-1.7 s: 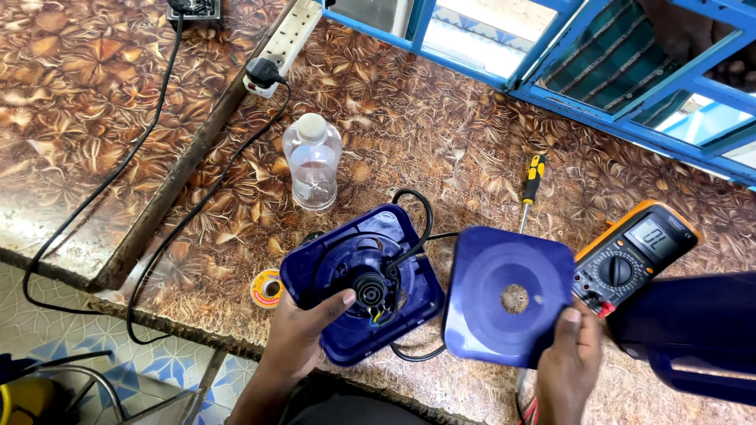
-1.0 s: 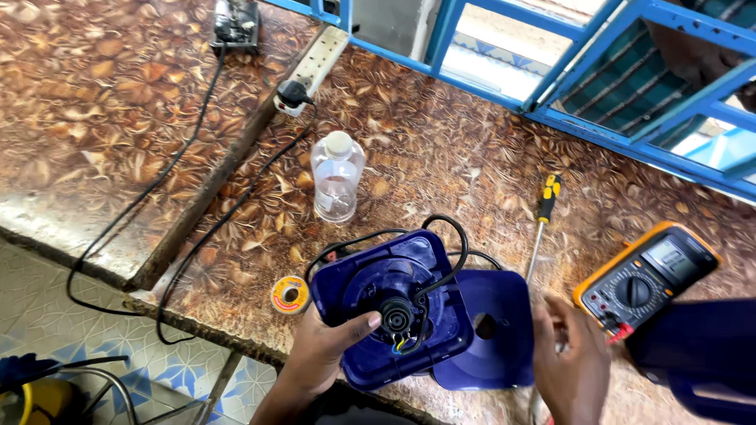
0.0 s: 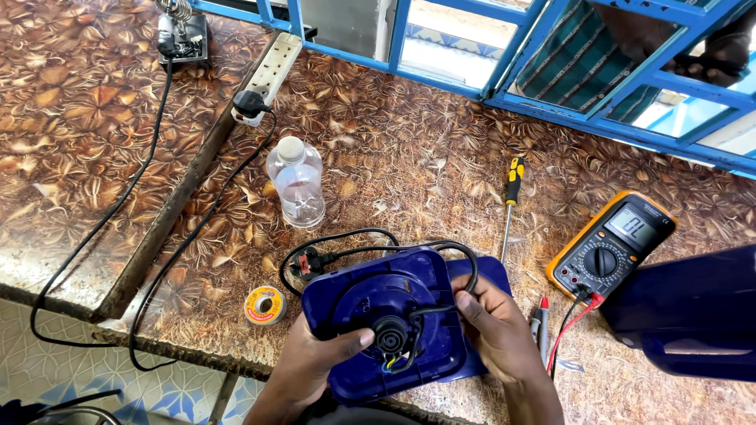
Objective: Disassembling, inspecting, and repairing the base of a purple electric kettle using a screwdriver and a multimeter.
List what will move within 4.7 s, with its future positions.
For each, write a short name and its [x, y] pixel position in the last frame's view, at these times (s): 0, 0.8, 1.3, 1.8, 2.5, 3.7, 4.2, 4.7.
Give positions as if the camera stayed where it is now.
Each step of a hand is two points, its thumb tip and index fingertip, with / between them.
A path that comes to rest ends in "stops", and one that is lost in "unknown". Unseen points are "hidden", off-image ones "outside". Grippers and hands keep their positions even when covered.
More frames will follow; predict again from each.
purple kettle base housing with power cord: [385, 325] [385, 329] [383, 323] [348, 290] [341, 288] [347, 289] [336, 282] [348, 285]
purple square cover with centre hole: [478, 309] [478, 309] [478, 309] [463, 315] [496, 297] [460, 301] [454, 299] [464, 304]
left hand: [371, 335]/[368, 288] [373, 337]/[374, 291] [371, 331]/[366, 286] [338, 297]/[326, 269] [331, 295]/[322, 268] [328, 291]/[320, 268] [319, 289]/[309, 273] [329, 286]/[320, 271]
right hand: [459, 297]/[451, 287] [427, 315]/[415, 298] [452, 302]/[439, 302] [431, 390]/[482, 279] [502, 377]/[510, 288] [427, 368]/[457, 285] [459, 324]/[476, 272] [478, 303]/[482, 243]

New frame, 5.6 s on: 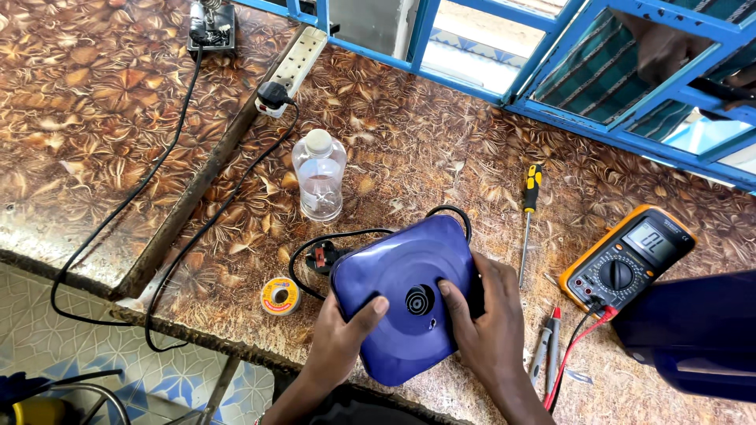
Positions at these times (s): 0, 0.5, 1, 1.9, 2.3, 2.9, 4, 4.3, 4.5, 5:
purple kettle base housing with power cord: [402, 297] [406, 307] [399, 302] [403, 301] [402, 302] [402, 306] [386, 320] [381, 324] [377, 328] hidden
purple square cover with centre hole: [408, 299] [406, 309] [394, 299] [405, 303] [406, 304] [404, 309] [386, 323] [378, 336] [375, 337] [393, 323]
left hand: [383, 302]/[376, 275] [357, 289]/[368, 273] [345, 286]/[355, 266] [333, 290]/[351, 272] [333, 289]/[361, 268] [328, 287]/[370, 267] [339, 305]/[349, 277] [334, 323]/[352, 290] [327, 320]/[345, 288] [357, 307]/[356, 288]
right hand: [447, 283]/[474, 252] [444, 298]/[434, 276] [432, 312]/[464, 258] [428, 300]/[469, 255] [429, 302]/[471, 257] [432, 300]/[466, 255] [474, 327]/[504, 314] [468, 341]/[462, 329] [468, 345]/[461, 336] [455, 322]/[454, 284]

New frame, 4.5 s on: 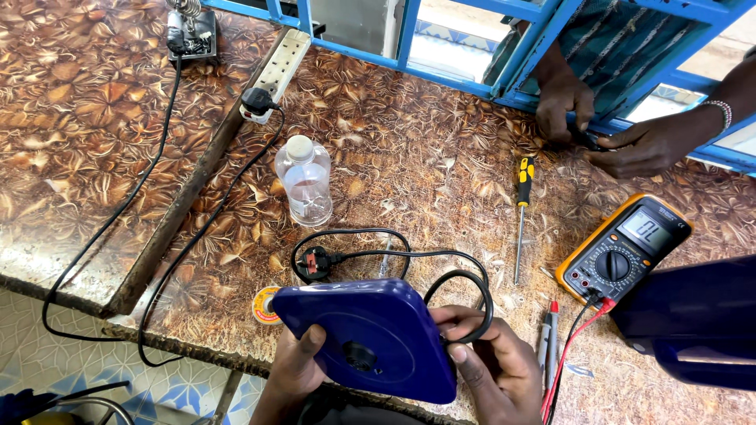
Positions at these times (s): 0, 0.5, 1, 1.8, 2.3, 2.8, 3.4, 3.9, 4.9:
purple square cover with centre hole: [364, 342] [383, 326] [382, 320] [386, 345] [379, 340] [382, 342] [383, 343] [388, 331] [390, 316]
left hand: [316, 327]/[335, 293] [345, 312]/[346, 292] [341, 309]/[344, 287] [365, 328]/[367, 296] [356, 319]/[360, 291] [357, 319]/[363, 297] [359, 320]/[366, 296] [363, 316]/[361, 289] [374, 323]/[360, 286]
right hand: [455, 348]/[449, 338] [445, 323]/[444, 284] [438, 312]/[436, 291] [385, 380]/[413, 271] [380, 362]/[392, 322] [386, 359]/[388, 329] [387, 358]/[399, 329] [391, 348]/[400, 325] [392, 339]/[413, 312]

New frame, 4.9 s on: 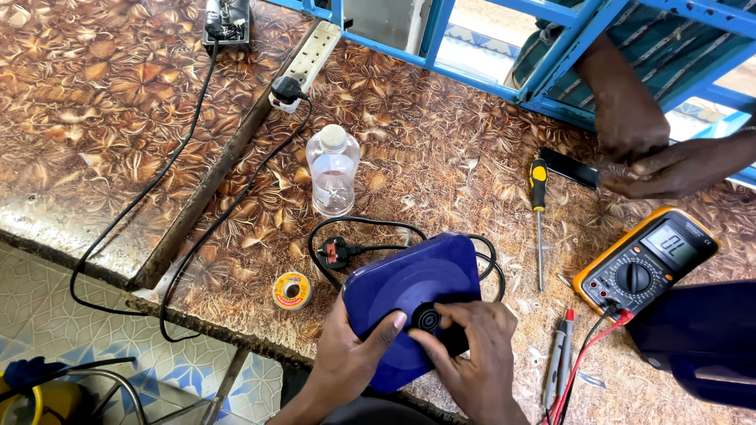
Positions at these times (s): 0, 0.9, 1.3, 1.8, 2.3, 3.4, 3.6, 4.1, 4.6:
purple square cover with centre hole: [413, 312] [426, 330] [429, 311] [427, 310] [428, 310] [427, 314] [422, 313] [428, 317] [427, 318]
right hand: [414, 334]/[436, 309] [424, 352]/[427, 319] [427, 335]/[438, 302] [430, 330]/[433, 297] [430, 333]/[431, 299] [424, 341]/[430, 305] [475, 313]/[515, 267] [467, 316]/[467, 282] [465, 312]/[463, 280]

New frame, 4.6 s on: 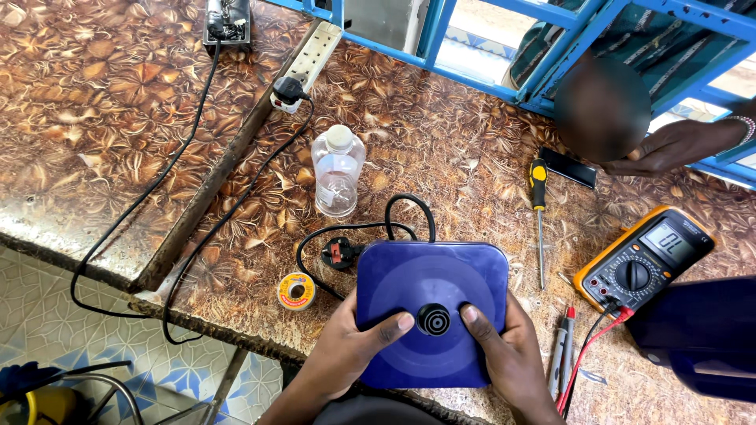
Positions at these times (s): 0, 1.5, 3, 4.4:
left hand: [407, 318]/[401, 282] [414, 321]/[345, 240] [438, 334]/[436, 307] [451, 340]/[350, 245]
right hand: [468, 310]/[465, 278] [463, 308]/[463, 290] [465, 309]/[468, 286] [456, 319]/[469, 289]

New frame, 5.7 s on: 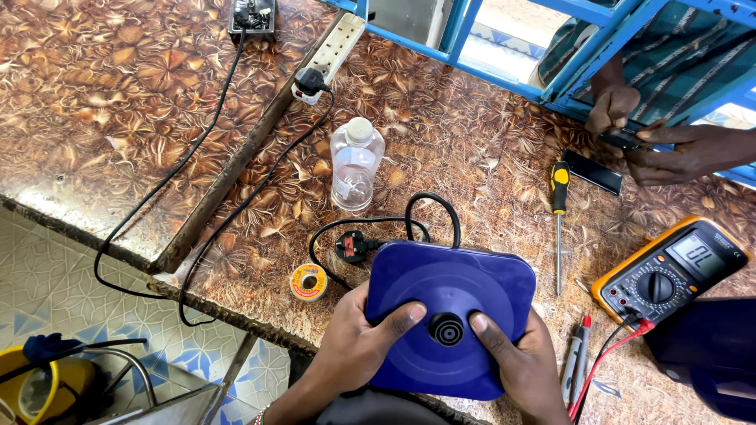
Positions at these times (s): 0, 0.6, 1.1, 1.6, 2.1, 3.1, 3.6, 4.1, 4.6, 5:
purple kettle base housing with power cord: hidden hidden hidden hidden hidden hidden [444, 326] [449, 332] [443, 341] [445, 354]
purple square cover with centre hole: [449, 321] [443, 313] [446, 319] [444, 322] [451, 329] [451, 329] [442, 335] [448, 347] [441, 355] [447, 373]
left hand: [419, 308]/[421, 287] [420, 304]/[413, 287] [423, 310]/[415, 291] [414, 309]/[416, 288] [421, 316]/[423, 292] [423, 315]/[422, 300] [417, 307]/[421, 289] [431, 326]/[426, 310] [424, 378]/[421, 323] [434, 401]/[429, 340]
right hand: [476, 318]/[476, 296] [435, 340]/[450, 308] [433, 351]/[449, 317] [517, 317]/[549, 270] [491, 328]/[479, 311] [487, 324]/[473, 307] [474, 336]/[461, 321] [524, 324]/[490, 306] [511, 381]/[482, 329] [506, 391]/[489, 343]

